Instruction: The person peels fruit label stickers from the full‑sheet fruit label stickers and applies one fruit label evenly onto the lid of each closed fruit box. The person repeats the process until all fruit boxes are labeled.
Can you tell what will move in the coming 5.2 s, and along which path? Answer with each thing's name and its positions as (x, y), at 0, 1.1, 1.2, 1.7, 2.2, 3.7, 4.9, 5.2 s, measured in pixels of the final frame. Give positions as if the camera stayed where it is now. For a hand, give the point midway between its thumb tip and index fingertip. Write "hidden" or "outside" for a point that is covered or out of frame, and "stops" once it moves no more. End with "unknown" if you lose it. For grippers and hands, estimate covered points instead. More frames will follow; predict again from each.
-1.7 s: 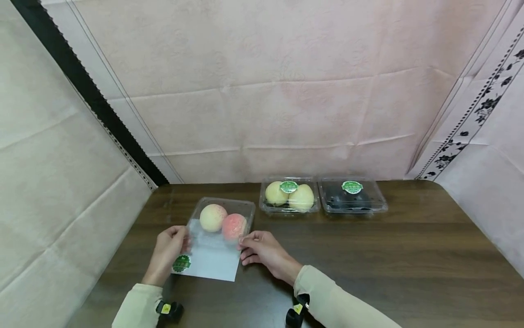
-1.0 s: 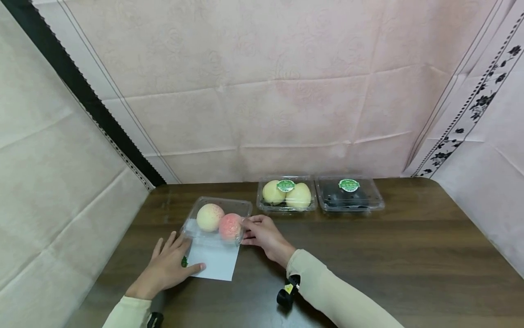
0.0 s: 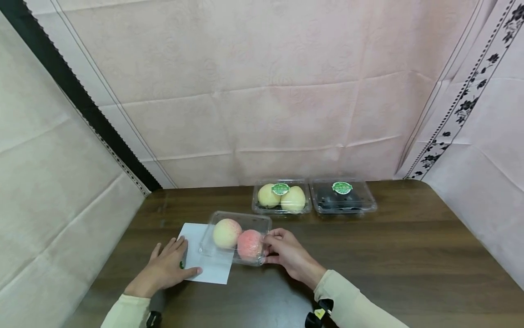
clear plastic box with two peaches: (237, 238) (273, 248) (276, 248) (285, 246) (290, 243) stops
left hand: (192, 255) (198, 255) (202, 251) (241, 228) (254, 226) (271, 224) (241, 232) (184, 248)
right hand: (261, 238) (300, 242) (303, 242) (313, 240) (319, 238) (309, 227) (298, 232) (298, 232)

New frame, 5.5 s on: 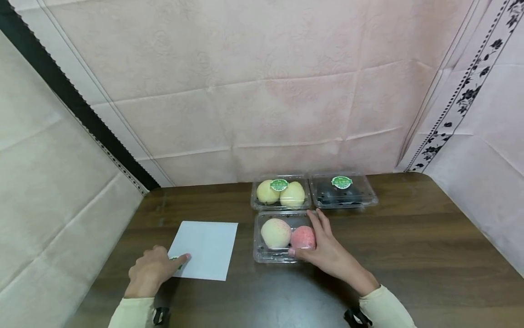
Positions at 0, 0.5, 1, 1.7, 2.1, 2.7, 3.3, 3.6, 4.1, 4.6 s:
white sticker backing sheet: (201, 250) (202, 248) (191, 231) (207, 200) (238, 191) (281, 192) (292, 200) (297, 197) (297, 202) (306, 206)
round green fruit label sticker: (173, 263) (174, 261) (169, 235) (193, 202) (225, 193) (272, 197) (285, 200) (291, 205) (289, 211) (290, 210)
left hand: (173, 258) (173, 253) (167, 221) (185, 186) (217, 178) (259, 186) (271, 192) (277, 196) (278, 200) (268, 198)
right hand: (298, 230) (298, 230) (298, 230) (298, 230) (297, 229) (298, 227) (311, 220) (310, 211) (306, 213) (307, 216)

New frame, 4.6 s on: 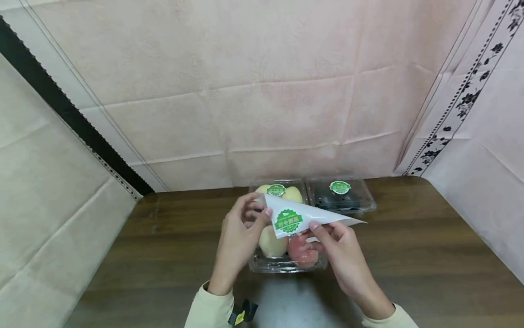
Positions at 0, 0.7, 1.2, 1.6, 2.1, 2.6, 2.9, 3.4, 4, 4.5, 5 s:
white sticker backing sheet: (304, 215) (312, 215) (331, 209) (340, 182) (338, 189) (338, 191) (338, 193) (331, 179) (341, 210) (362, 234) (378, 253)
round green fruit label sticker: (287, 220) (291, 217) (294, 218) (299, 220) hidden hidden hidden (299, 225) (295, 226) (290, 225) (290, 227)
left hand: (265, 205) (296, 223) (300, 223) (300, 224) (297, 228) (294, 230) (294, 229) (289, 223) (284, 222) stops
right hand: (304, 224) (306, 225) (307, 225) (305, 226) (302, 227) (301, 227) (302, 228) (315, 220) (351, 221) unknown

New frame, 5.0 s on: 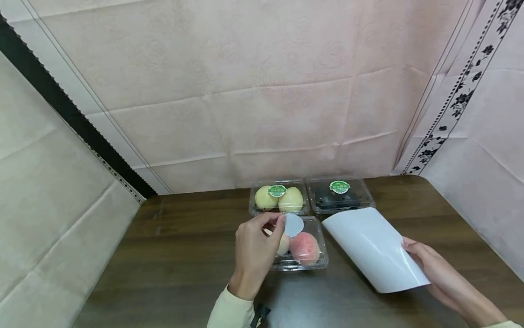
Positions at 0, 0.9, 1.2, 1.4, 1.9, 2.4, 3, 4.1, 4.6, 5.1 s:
left hand: (282, 218) (281, 219) (279, 218) (278, 218) (285, 223) (290, 230) (292, 236) (274, 229) (277, 235) (272, 231)
right hand: (390, 240) (396, 246) (346, 241) (315, 234) (294, 233) (296, 232) (296, 230) (303, 223) (303, 228) (297, 227)

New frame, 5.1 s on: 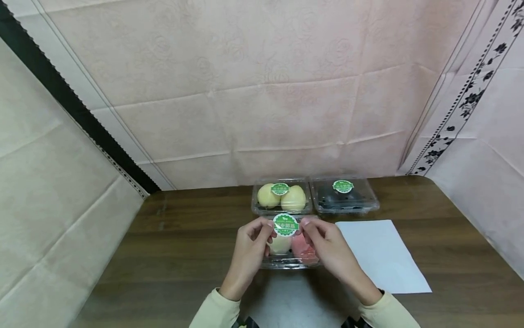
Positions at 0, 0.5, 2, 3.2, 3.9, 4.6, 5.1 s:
left hand: (273, 229) (275, 228) (274, 234) (269, 219) (268, 218) (255, 217) (269, 232)
right hand: (299, 226) (295, 229) (299, 234) (305, 217) (306, 216) (316, 216) (313, 228)

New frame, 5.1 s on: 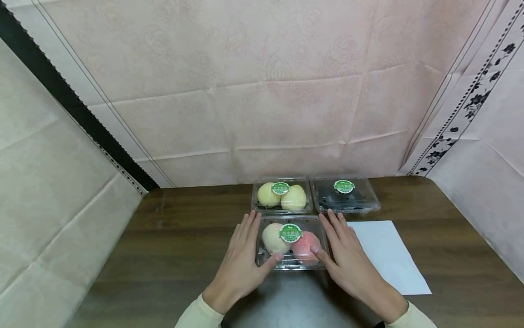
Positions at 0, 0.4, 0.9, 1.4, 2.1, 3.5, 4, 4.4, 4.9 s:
left hand: (269, 233) (279, 260) (299, 258) (284, 235) (278, 236) (294, 251) (296, 252) (292, 250) (275, 242)
right hand: (314, 230) (304, 252) (285, 243) (299, 224) (307, 230) (288, 240) (284, 237) (288, 237) (308, 234)

